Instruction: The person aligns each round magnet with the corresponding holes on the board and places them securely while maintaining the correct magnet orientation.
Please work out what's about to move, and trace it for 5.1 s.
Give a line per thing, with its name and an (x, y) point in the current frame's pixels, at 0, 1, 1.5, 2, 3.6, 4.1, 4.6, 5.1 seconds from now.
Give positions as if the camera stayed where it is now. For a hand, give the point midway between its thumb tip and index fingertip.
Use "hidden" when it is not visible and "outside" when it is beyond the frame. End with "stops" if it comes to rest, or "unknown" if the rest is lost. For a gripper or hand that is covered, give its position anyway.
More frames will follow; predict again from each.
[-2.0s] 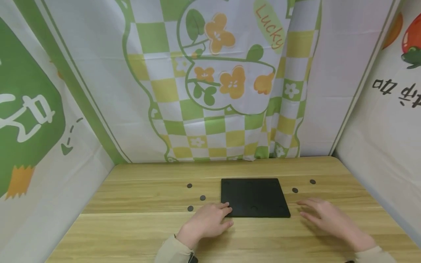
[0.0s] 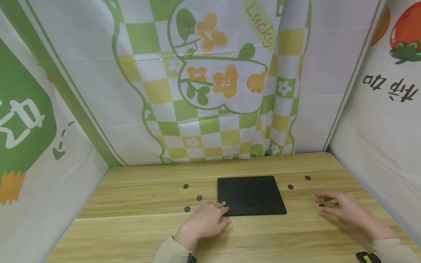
small round dark magnet: (322, 206) (322, 206) (322, 206) (322, 206) (321, 206) (321, 206) (321, 205) (313, 203)

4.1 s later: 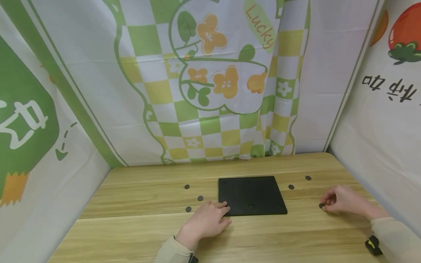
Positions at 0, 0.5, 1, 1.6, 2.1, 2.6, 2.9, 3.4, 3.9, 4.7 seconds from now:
small round dark magnet: (322, 205) (322, 205) (313, 203) (306, 202) (299, 201) (294, 201) (291, 200) (286, 201) (284, 202) (281, 204)
right hand: (314, 204) (313, 204) (306, 201) (299, 201) (292, 200) (287, 200) (285, 199) (280, 199) (277, 200) (273, 202)

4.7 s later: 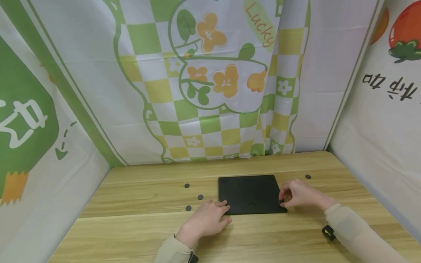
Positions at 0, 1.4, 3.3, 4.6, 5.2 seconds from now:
right hand: (273, 201) (271, 202) (277, 197) (286, 189) (284, 185)

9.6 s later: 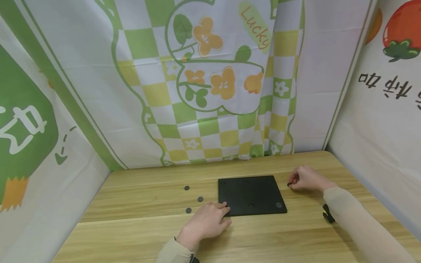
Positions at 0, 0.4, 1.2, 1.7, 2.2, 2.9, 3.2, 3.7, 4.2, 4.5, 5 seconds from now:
small round dark magnet: (289, 184) (289, 183) (285, 181) (282, 179) (278, 179) (276, 179) (274, 179) (273, 179) stops
right hand: (283, 184) (282, 183) (278, 181) (275, 180) (273, 179) (269, 179) (267, 179) (266, 179) stops

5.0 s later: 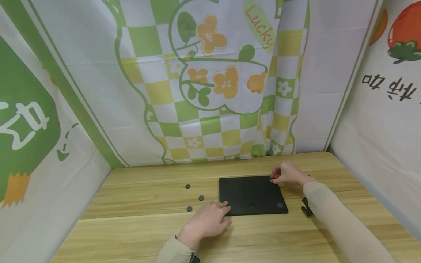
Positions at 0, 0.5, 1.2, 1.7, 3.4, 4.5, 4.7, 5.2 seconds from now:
right hand: (264, 179) (265, 179) (265, 179) (264, 179) (269, 179) (280, 178) (282, 178) (286, 178)

